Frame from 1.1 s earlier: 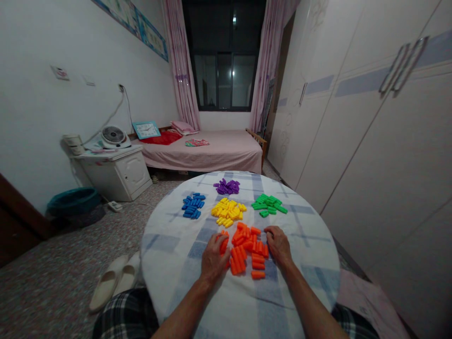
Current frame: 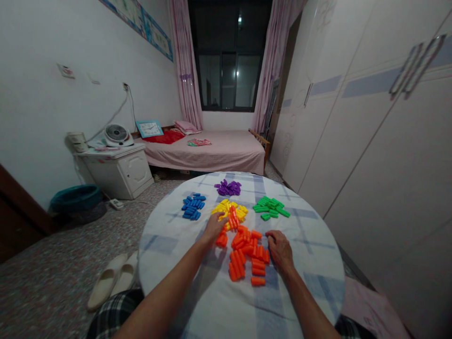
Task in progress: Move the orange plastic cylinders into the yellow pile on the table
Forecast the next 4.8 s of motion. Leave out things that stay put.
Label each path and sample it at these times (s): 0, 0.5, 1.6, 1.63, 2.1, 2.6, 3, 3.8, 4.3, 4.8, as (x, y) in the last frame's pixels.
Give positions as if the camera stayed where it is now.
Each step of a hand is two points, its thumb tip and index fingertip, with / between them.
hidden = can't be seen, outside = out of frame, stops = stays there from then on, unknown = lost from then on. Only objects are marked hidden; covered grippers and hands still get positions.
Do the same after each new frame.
bunch of orange plastic cylinders: (237, 265) (237, 257) (232, 238) (231, 237) (232, 231) (242, 227) (249, 215) (242, 212) stops
left hand: (228, 216)/(225, 213) (243, 262)/(241, 237) (237, 240)/(234, 231) (236, 239)/(234, 231) (230, 230)/(231, 218) (241, 223)/(238, 218) (246, 210)/(245, 209) (239, 207)/(239, 208) (237, 208)/(238, 209) (244, 212)/(242, 210)
right hand: (270, 237)/(265, 235) (270, 237)/(265, 236) (270, 237)/(265, 236) (270, 237)/(265, 235) (270, 237)/(265, 236) (270, 235)/(266, 232) (257, 209)/(253, 206) (246, 209)/(244, 209) stops

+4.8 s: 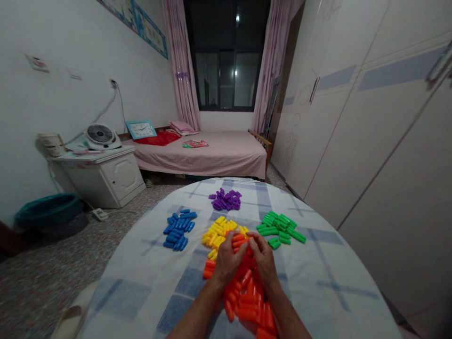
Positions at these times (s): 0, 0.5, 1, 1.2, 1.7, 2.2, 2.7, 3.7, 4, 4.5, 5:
bunch of orange plastic cylinders: (240, 243) (226, 234) (225, 231) (226, 234) (226, 234) (226, 234) (226, 234) hidden hidden hidden hidden
bunch of orange plastic cylinders: hidden hidden hidden (246, 265) (248, 264) (251, 269) (254, 270) (228, 229) (226, 234) stops
left hand: (246, 242)/(243, 236) (230, 234)/(230, 230) (230, 236)/(220, 216) (231, 237)/(226, 219) (254, 262)/(257, 252) (262, 277)/(258, 261) (266, 286)/(267, 265) (230, 235)/(231, 221) (229, 235)/(229, 220) (291, 313)/(283, 294) (291, 326)/(289, 311)
right hand: (251, 239)/(247, 235) (260, 234)/(257, 233) (258, 237)/(260, 226) (260, 237)/(259, 227) (278, 235)/(276, 232) (272, 235)/(272, 232) (272, 236)/(265, 234) (262, 237)/(261, 234) (263, 237)/(261, 234) (275, 235)/(270, 232) (274, 234)/(270, 232)

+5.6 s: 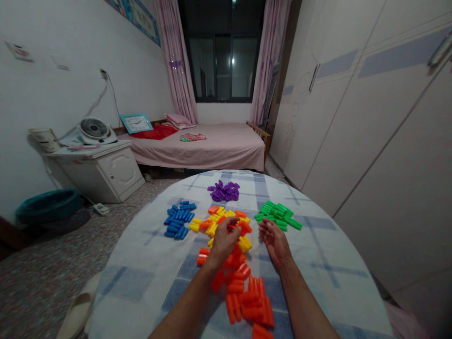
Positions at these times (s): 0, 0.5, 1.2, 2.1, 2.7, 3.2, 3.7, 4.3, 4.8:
bunch of orange plastic cylinders: (253, 303) (253, 303) (262, 292) (234, 228) (238, 230) (241, 231) (241, 231) (240, 232) (239, 227)
left hand: (241, 228)/(241, 221) (262, 285)/(266, 256) (272, 312)/(265, 284) (249, 254)/(250, 240) (231, 234)/(234, 228) (235, 228)/(235, 231) (236, 230)/(235, 225) (234, 227)/(234, 228) (224, 225)/(224, 216)
right hand: (267, 223)/(265, 220) (266, 223)/(265, 220) (263, 224)/(262, 221) (263, 225)/(262, 221) (260, 225)/(259, 222) (248, 233)/(247, 224) (249, 231)/(248, 225) (247, 233)/(244, 229) (253, 228)/(254, 220)

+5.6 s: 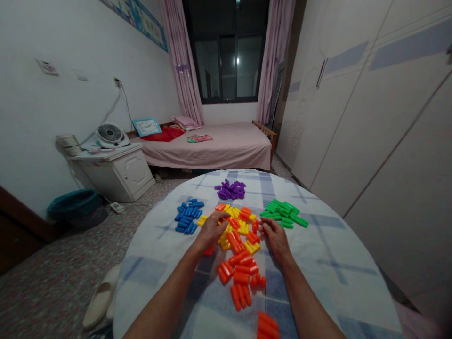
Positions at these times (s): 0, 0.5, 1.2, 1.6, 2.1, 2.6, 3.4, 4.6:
orange plastic cylinder block: (235, 242) (240, 231) (239, 232) (240, 233) (267, 223) (255, 227) stops
left hand: (226, 224)/(232, 219) (235, 235)/(238, 230) (236, 234)/(238, 228) (241, 240)/(238, 235) (229, 229)/(228, 227) (222, 229)/(226, 219) (261, 276)/(260, 270) (272, 313)/(272, 303)
right hand: (263, 223)/(261, 219) (261, 223)/(259, 220) (246, 230)/(245, 224) (248, 228)/(248, 226) (270, 219)/(269, 219) (261, 222)/(260, 218) (261, 225)/(259, 222) (260, 226)/(258, 223)

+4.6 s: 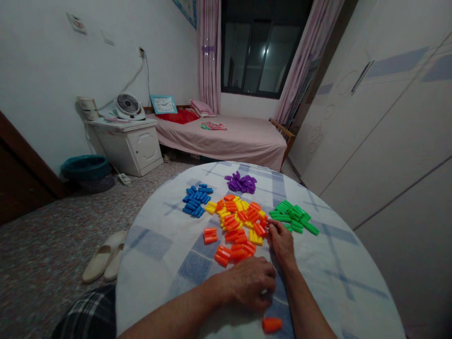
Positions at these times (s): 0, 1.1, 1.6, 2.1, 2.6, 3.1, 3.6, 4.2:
left hand: (273, 310)/(273, 301) (240, 235)/(239, 231) (242, 247)/(243, 236) (230, 223)/(232, 216) (230, 222)/(231, 216) (227, 218)/(231, 213) (234, 226)/(237, 224) (237, 225)/(238, 224)
right hand: (270, 224)/(266, 221) (269, 224)/(266, 221) (269, 225)/(266, 222) (259, 229)/(252, 219) (252, 232)/(243, 222) (251, 231)/(246, 227) (249, 234)/(246, 231) (259, 224)/(255, 224)

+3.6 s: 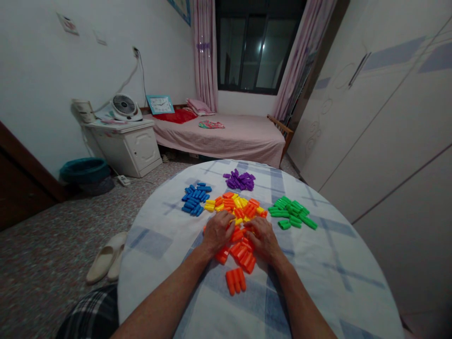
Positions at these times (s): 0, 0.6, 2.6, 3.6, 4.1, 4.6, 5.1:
orange plastic cylinder block: (222, 255) (222, 255) (222, 255) (224, 247) (228, 217) (236, 220) (239, 226)
left hand: (233, 223)/(236, 221) (235, 222)/(237, 221) (226, 216)/(228, 210) (224, 256)/(228, 244) (230, 223)/(233, 211) (234, 224)/(239, 214) (238, 227)/(241, 217)
right hand: (248, 230)/(245, 228) (257, 220)/(253, 221) (268, 216)/(265, 216) (265, 217)/(264, 216) (258, 218)/(257, 218) (250, 222)/(249, 221) (250, 222)/(250, 222)

